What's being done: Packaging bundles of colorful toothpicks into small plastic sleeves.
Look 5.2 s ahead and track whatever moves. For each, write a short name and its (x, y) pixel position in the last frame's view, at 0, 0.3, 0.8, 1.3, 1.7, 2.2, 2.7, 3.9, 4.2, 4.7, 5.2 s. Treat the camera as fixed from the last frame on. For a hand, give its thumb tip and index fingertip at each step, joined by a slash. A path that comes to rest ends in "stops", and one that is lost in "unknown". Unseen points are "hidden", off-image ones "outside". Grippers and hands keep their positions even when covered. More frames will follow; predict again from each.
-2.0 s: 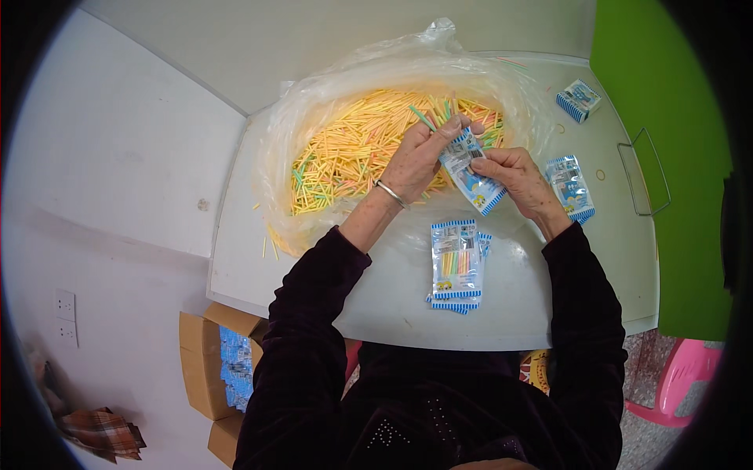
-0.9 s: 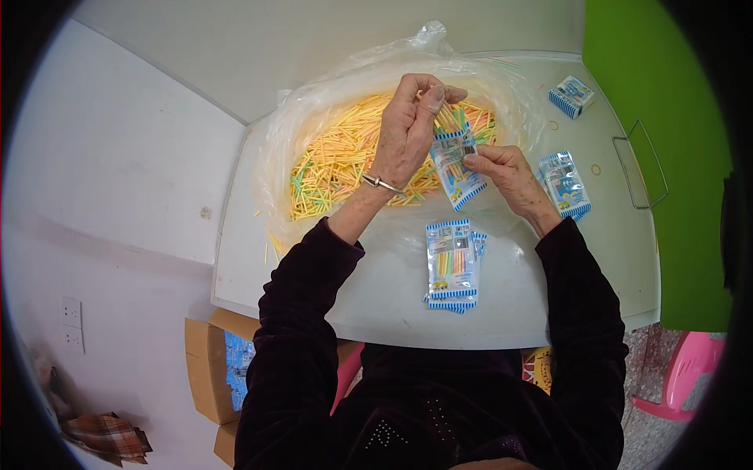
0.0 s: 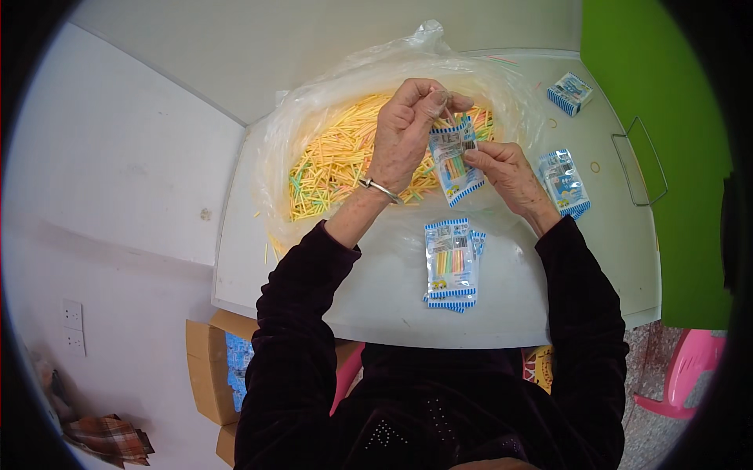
blue and clear plastic sleeve: (455, 162) (456, 164) (458, 158) (463, 162) (447, 215) (458, 233) (456, 243) (447, 260) stops
blue and clear plastic sleeve: (562, 181) (562, 181) (562, 181) (562, 181) (562, 181) (562, 181) (562, 181) (519, 191) (486, 227) (494, 211) (525, 168)
bundle of colorful toothpicks: (454, 161) (456, 166) (460, 161) (463, 166) (448, 222) (457, 241) (456, 248) (446, 263) stops
left hand: (442, 94)/(451, 98) (412, 60)/(423, 61) (454, 137)/(460, 116) (455, 150)/(462, 122) (449, 201)/(455, 176) (448, 228)/(457, 197) (453, 235)/(452, 179) (498, 181)/(496, 163) (466, 203)/(470, 197) (482, 182)/(478, 179) (439, 125)/(423, 116)
right hand: (467, 156)/(459, 159) (469, 158)/(462, 162) (476, 146)/(460, 147) (471, 156)/(458, 159) (537, 132)/(527, 126) (571, 176)/(584, 160) (465, 263)/(459, 257) (539, 185)/(539, 177) (494, 215)/(497, 213) (506, 204)/(509, 209) (537, 167)/(546, 189)

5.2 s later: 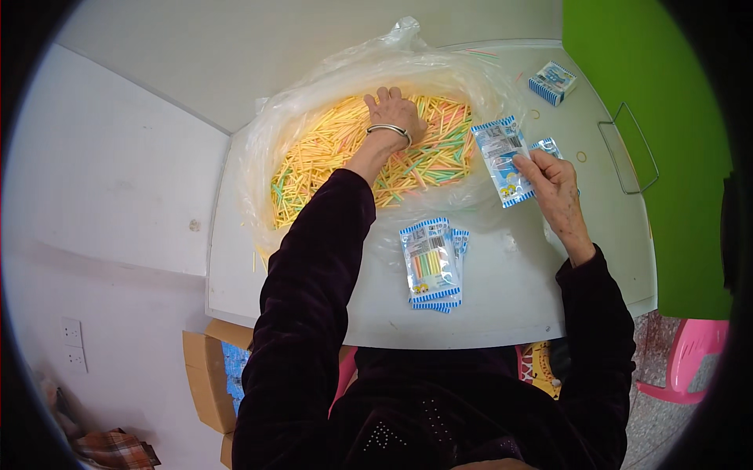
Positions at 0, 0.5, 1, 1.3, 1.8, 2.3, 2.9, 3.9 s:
blue and clear plastic sleeve: (505, 161) (493, 152) (404, 80) (377, 96) (433, 142) (446, 156) (443, 168) (439, 167)
bundle of colorful toothpicks: hidden hidden (409, 125) (405, 141) (348, 94) (372, 97) (385, 117) (414, 126)
left hand: (417, 123)/(400, 114) (391, 125)/(384, 123) (414, 134)/(416, 139) (419, 146)/(420, 144) (359, 78)/(381, 89) (382, 79)/(413, 92) (397, 100)/(429, 117) (416, 134)/(419, 109)
right hand: (517, 159)/(528, 182) (506, 149)/(513, 171) (414, 83)/(403, 89) (391, 99)/(383, 107) (447, 137)/(442, 143) (457, 159)/(449, 165) (456, 166)/(446, 173) (454, 162)/(445, 165)

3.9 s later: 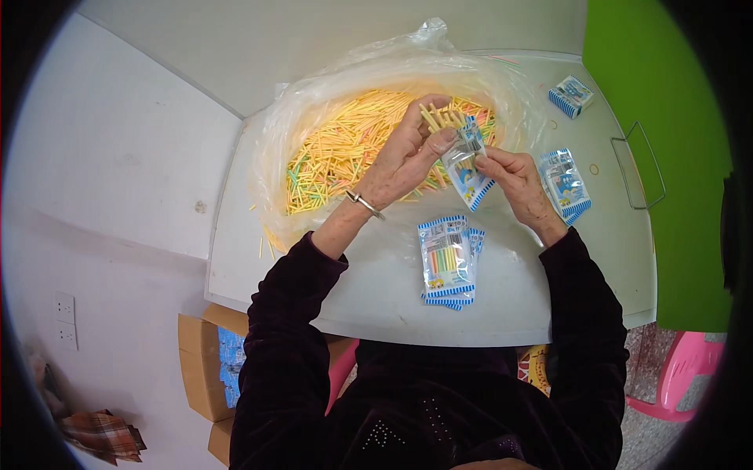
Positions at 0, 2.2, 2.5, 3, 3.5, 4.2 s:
blue and clear plastic sleeve: (467, 166) (471, 165) (446, 247) (416, 254) stops
blue and clear plastic sleeve: (565, 182) (565, 182) (565, 182) (567, 178) (489, 183) (483, 193)
bundle of colorful toothpicks: (448, 123) (471, 172) (447, 254) (415, 257) stops
left hand: (449, 132)/(450, 107) (474, 165)/(487, 131) (449, 242)/(458, 210) (456, 227)/(460, 184) (480, 172)/(476, 166) (437, 139)/(429, 126)
right hand: (478, 163)/(468, 165) (481, 173)/(479, 177) (576, 175)/(588, 166) (589, 168)/(594, 165) (496, 181)/(493, 180) (492, 189)/(494, 201)

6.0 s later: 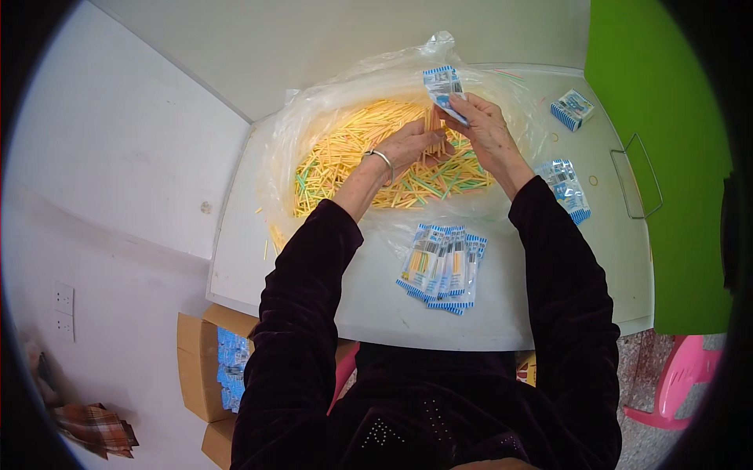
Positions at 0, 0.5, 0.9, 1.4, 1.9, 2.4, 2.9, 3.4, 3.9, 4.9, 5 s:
blue and clear plastic sleeve: (447, 95) (466, 122) (477, 154) (475, 172) (477, 174) (479, 181) (474, 160) (462, 169) (457, 212) (449, 261) (447, 264)
bundle of orange and yellow toothpicks: (434, 132) (418, 124) (409, 104) (431, 101) (438, 121) (450, 130) (471, 162) (460, 175) (456, 218) (448, 263) (446, 266)
left hand: (443, 131)/(449, 131) (427, 120)/(434, 127) (418, 94)/(429, 102) (438, 88)/(462, 105) (450, 111)/(476, 125) (461, 125)/(477, 133) (455, 122)/(458, 111) (463, 144)/(461, 116) (461, 193)/(463, 161) (441, 268)/(424, 235) (439, 267)/(418, 234)
right hand: (453, 97)/(443, 101) (474, 121)/(468, 126) (485, 154)/(481, 163) (483, 173)/(474, 179) (484, 176)/(473, 180) (483, 178)/(473, 180) (481, 156)/(469, 157) (469, 169)/(458, 167) (469, 221)/(464, 225) (458, 271)/(473, 243) (457, 275)/(472, 249)

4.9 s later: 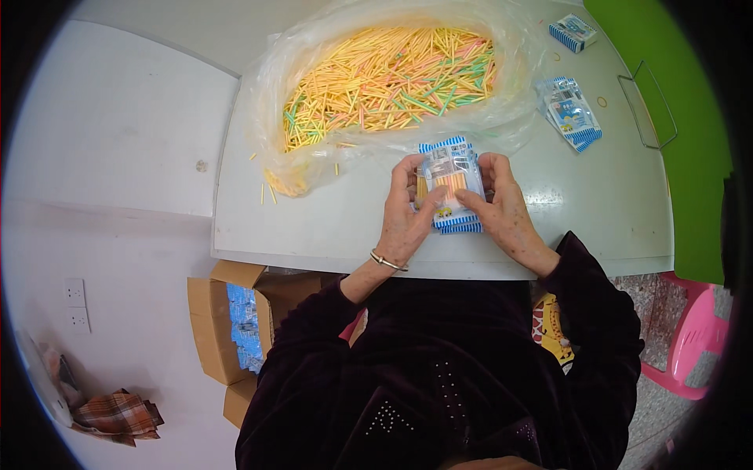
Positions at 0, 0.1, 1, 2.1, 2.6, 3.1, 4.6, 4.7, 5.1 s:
blue and clear plastic sleeve: (451, 180) (449, 183) (460, 215) hidden hidden hidden hidden hidden hidden
blue and clear plastic sleeve: (572, 112) (572, 112) (572, 112) (572, 112) (572, 112) (572, 112) (561, 107) (562, 107) (556, 101)
stack of filled toothpick sleeves: (451, 188) (449, 188) (459, 204) (183, 289) (254, 371) (265, 366) hidden hidden hidden
left hand: (443, 190)/(422, 156) (440, 187)/(415, 155) (462, 227)/(422, 156) (211, 295)/(197, 281) (258, 371)/(242, 374) (273, 362)/(264, 363) (379, 199)/(374, 159) (399, 197)/(398, 157) (493, 118)/(485, 80)
right hand: (462, 193)/(476, 162) (462, 197)/(476, 168) (459, 230)/(470, 163) (510, 199)/(505, 141) (504, 187)/(501, 143) (502, 185)/(498, 144) (568, 110)/(583, 108) (569, 110)/(582, 107) (567, 105)/(573, 97)

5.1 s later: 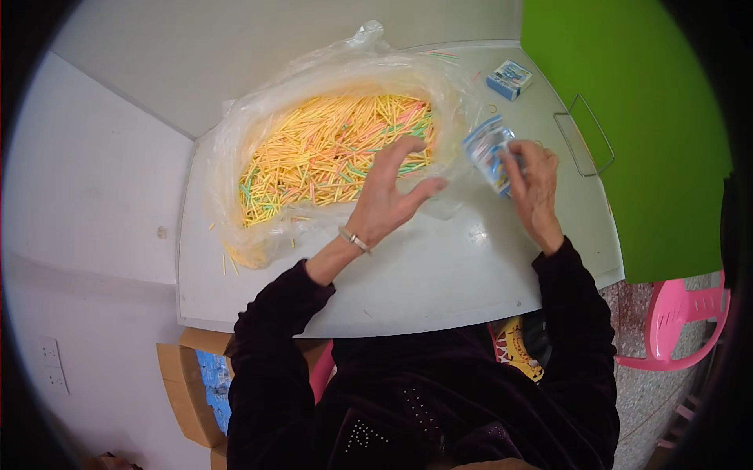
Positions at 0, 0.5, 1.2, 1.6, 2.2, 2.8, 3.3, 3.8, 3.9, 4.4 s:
blue and clear plastic sleeve: (494, 155) (427, 213) (427, 206) (448, 179) (451, 161) (408, 117) (405, 117) (414, 113) (421, 122) (418, 170)
bundle of colorful toothpicks: hidden hidden hidden hidden (372, 116) (371, 129) (370, 125) (361, 129) (363, 132) (360, 112)
left hand: (434, 186)/(426, 150) (412, 193)/(414, 189) (400, 156)/(399, 153) (387, 142)/(378, 129) (372, 124)/(365, 126) (367, 110)/(373, 116) (382, 120)/(375, 118) (355, 113)/(362, 115) (358, 114)/(365, 118) (348, 83)/(372, 102)
right hand: (505, 159)/(510, 151) (433, 204)/(436, 200) (436, 196)/(442, 208) (456, 172)/(468, 192) (460, 157)/(466, 179) (405, 121)/(392, 121) (406, 120)/(392, 118) (421, 113)/(413, 113) (426, 122)/(419, 126) (423, 163)/(425, 181)

